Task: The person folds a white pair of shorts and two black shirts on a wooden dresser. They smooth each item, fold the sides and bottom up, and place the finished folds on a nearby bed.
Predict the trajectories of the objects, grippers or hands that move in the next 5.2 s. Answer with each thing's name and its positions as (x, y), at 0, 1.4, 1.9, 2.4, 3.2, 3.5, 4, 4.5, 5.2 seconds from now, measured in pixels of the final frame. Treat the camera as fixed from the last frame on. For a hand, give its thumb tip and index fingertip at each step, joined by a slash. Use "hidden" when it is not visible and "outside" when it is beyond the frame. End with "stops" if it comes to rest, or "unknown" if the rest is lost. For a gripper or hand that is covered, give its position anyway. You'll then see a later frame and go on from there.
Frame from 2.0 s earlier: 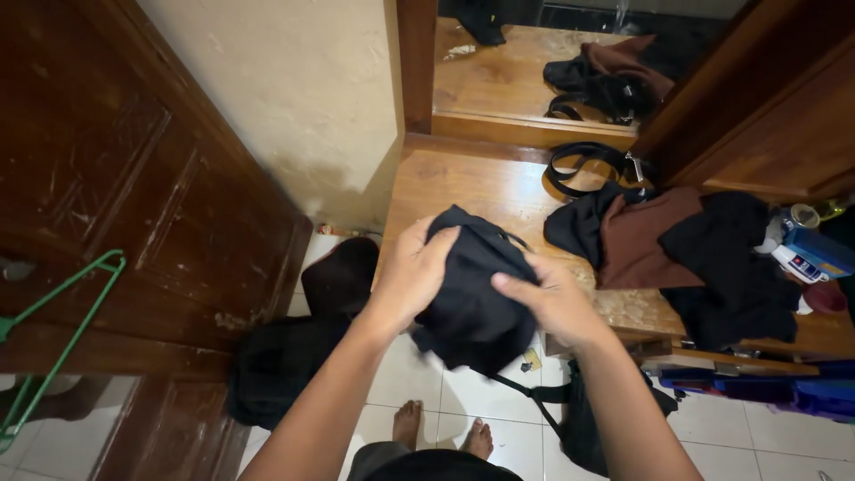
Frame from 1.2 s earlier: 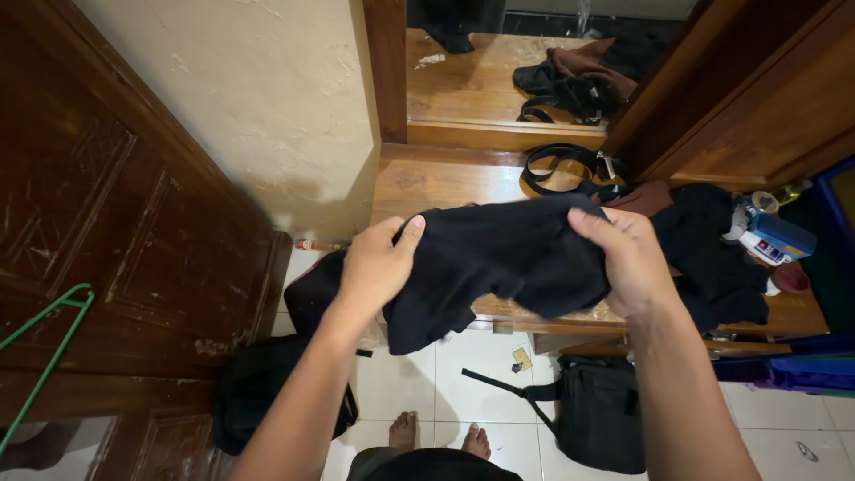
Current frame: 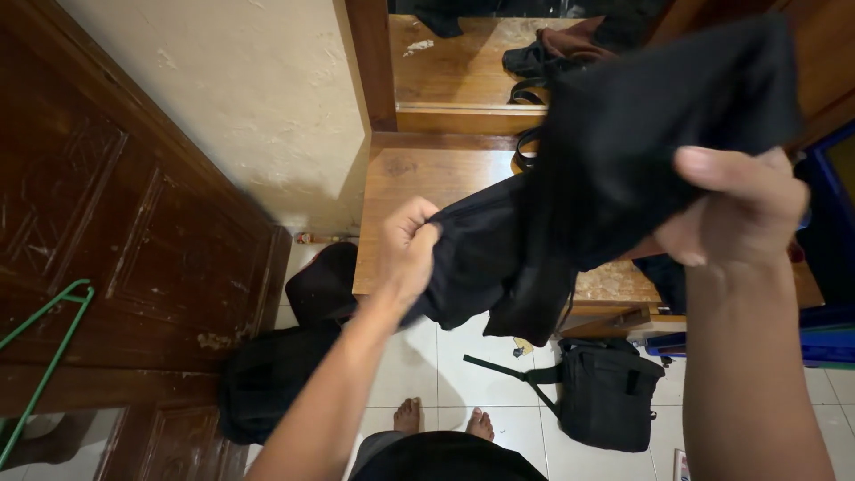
black shirt with white logo: (574, 194) (553, 279) (600, 232) (621, 254) (644, 254) (527, 235) (477, 249) (478, 242) (481, 258)
left hand: (445, 229)/(446, 229) (553, 360)/(560, 334) (526, 285)/(519, 274) (480, 316)/(462, 310) (457, 363)/(434, 342) (429, 214)/(422, 216) (399, 267)/(402, 252) (382, 224)/(379, 229) (366, 233)/(353, 230)
right hand: (700, 151)/(693, 110) (628, 201)/(616, 188) (698, 146)/(664, 147) (729, 177)/(673, 175) (743, 139)/(698, 146) (602, 85)/(593, 88) (543, 279)/(563, 248) (579, 234)/(592, 233) (589, 253)/(601, 251)

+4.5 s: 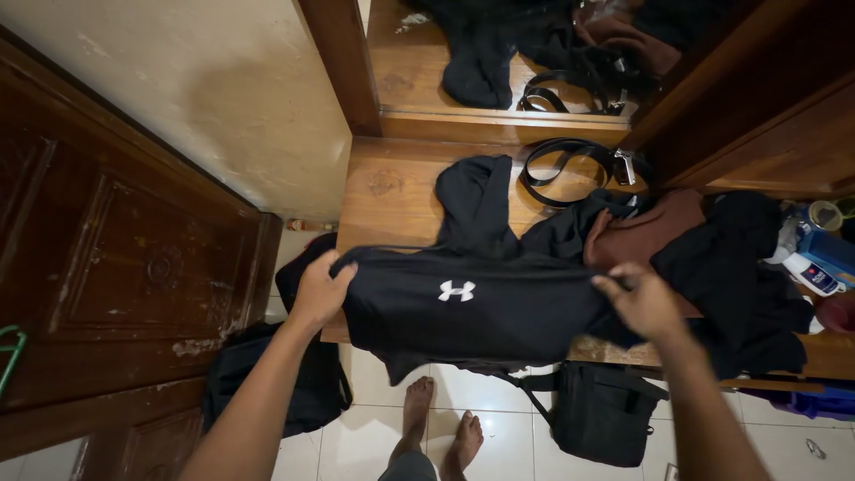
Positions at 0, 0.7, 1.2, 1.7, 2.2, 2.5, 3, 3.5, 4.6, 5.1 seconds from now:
black shirt with white logo: (470, 287) (475, 298) (476, 299) (472, 301) (472, 303) (471, 308) (476, 308) (447, 331) (490, 114) (466, 270)
left hand: (354, 267)/(353, 268) (342, 264)/(329, 257) (360, 315)/(344, 292) (338, 301)/(322, 306) (329, 319)/(317, 310) (327, 288)/(327, 297) (330, 285)/(335, 291) (131, 208)/(145, 228) (35, 36)/(19, 48) (277, 333)/(277, 327)
right hand: (594, 282)/(609, 278) (604, 298)/(618, 293) (599, 295)/(613, 295) (616, 291)/(623, 309) (612, 288)/(610, 289) (622, 294)/(619, 304) (666, 295)/(649, 296) outside (763, 323)/(753, 324) (697, 378)/(693, 373)

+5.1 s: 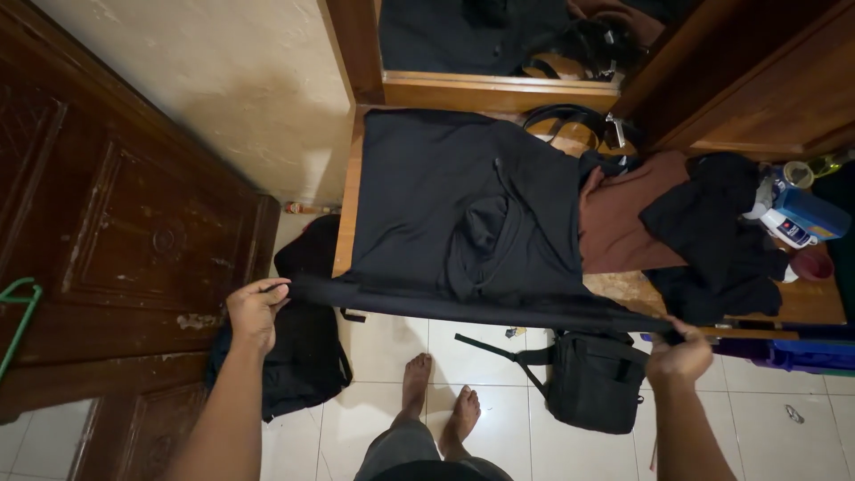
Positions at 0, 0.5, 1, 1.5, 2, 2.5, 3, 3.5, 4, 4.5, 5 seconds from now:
black shirt with white logo: (468, 227) (466, 235) (464, 228) (472, 216) (475, 223) (483, 221) (470, 205) (459, 200) (420, 202) (418, 207) (415, 207)
left hand: (287, 289)/(287, 283) (289, 337)/(288, 327) (302, 303)/(303, 296) (277, 248)/(276, 234) (423, 248)/(426, 233) (443, 306)/(435, 270) (432, 278)/(411, 263) (509, 300)/(492, 263) (496, 290)/(451, 256) (426, 267)/(383, 253) (420, 290)/(413, 291)
right hand: (684, 325)/(680, 320) (639, 335)/(633, 342) (630, 331)/(627, 330) (677, 324)/(672, 318) (600, 372)/(601, 364) (635, 304)/(631, 286) (497, 267)/(497, 256) (540, 181)/(571, 181) (423, 143)/(422, 137) (460, 202)/(471, 195) (453, 282)/(457, 253)

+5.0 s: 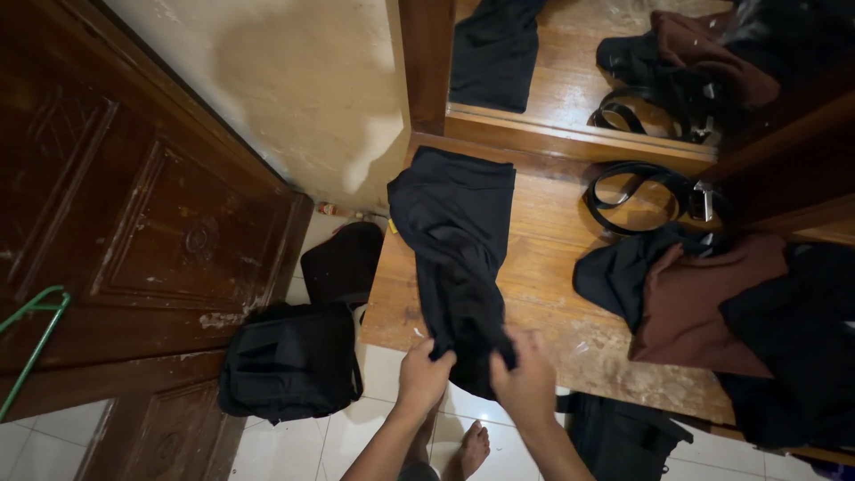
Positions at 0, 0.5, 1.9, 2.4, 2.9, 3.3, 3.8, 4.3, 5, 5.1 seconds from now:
black shirt with white logo: (458, 261) (455, 270) (516, 282) (529, 238) (482, 343) (498, 262) (494, 249) (520, 238) (506, 273) (498, 287)
left hand: (451, 351)/(442, 347) (459, 345)/(418, 326) (530, 215)/(529, 213) (533, 245)/(533, 224) (463, 403)/(469, 397) (430, 253)/(445, 277) (472, 290)/(447, 289) (499, 227)/(497, 221) (485, 316)/(470, 285) (475, 340)/(468, 314)
right hand: (491, 355)/(500, 324) (473, 353)/(479, 334) (542, 231)/(530, 225) (546, 258)/(533, 255) (497, 426)/(481, 428) (612, 261)/(523, 273) (513, 294)/(512, 292) (550, 229)/(544, 219) (522, 324)/(520, 301) (506, 350)/(502, 333)

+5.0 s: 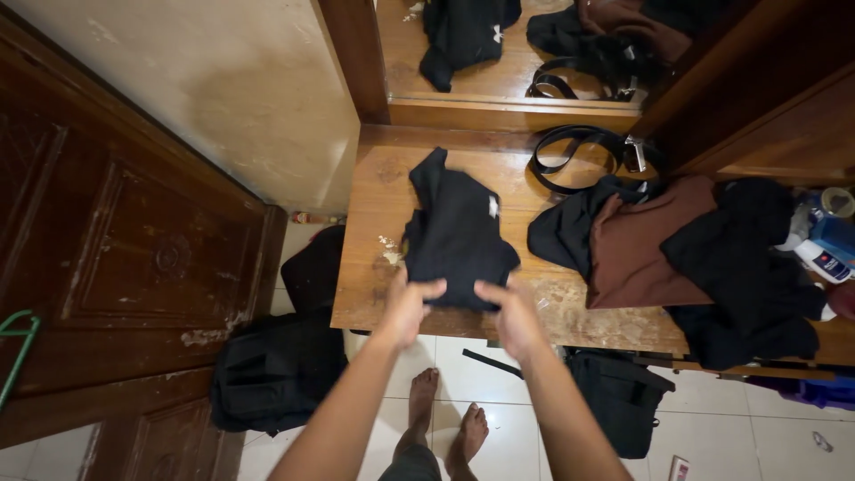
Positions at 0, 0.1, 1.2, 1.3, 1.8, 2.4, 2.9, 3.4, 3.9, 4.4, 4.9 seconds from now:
black shirt with white logo: (457, 240) (454, 257) (455, 277) (459, 276) (459, 275) (521, 357) outside outside outside outside outside
left hand: (443, 284)/(430, 259) (439, 309)/(433, 288) (495, 244)/(488, 205) (491, 237)/(486, 200) (446, 253)/(431, 227) (527, 293)/(525, 290) outside outside outside outside outside
right hand: (476, 284)/(474, 265) (468, 314)/(466, 300) (466, 338)/(466, 329) (467, 339)/(466, 329) (464, 321)/(465, 311) (566, 373)/(558, 354) outside outside outside outside outside

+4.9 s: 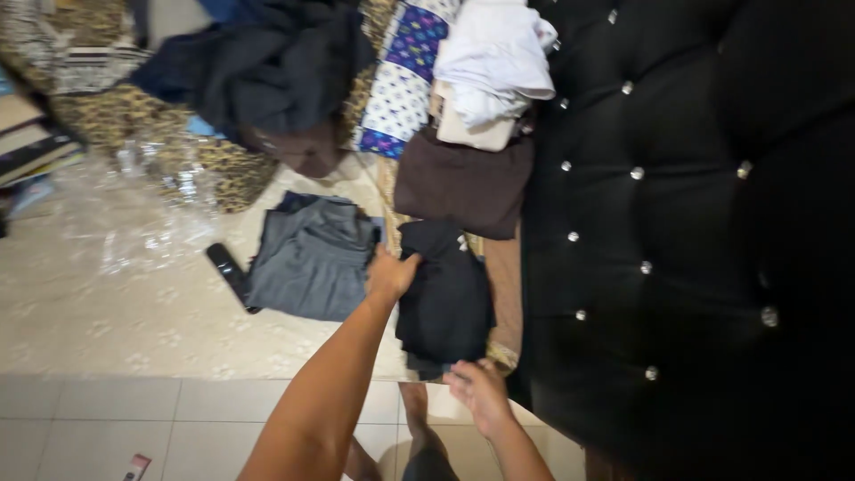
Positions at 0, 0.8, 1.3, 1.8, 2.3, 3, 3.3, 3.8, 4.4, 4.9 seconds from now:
left hand: (418, 259)/(391, 242) (489, 360)/(454, 311) (361, 399)/(337, 373) outside outside outside outside outside outside unknown
right hand: (461, 363)/(470, 354) (458, 379)/(442, 389) (354, 366)/(329, 359) outside outside outside outside outside outside unknown

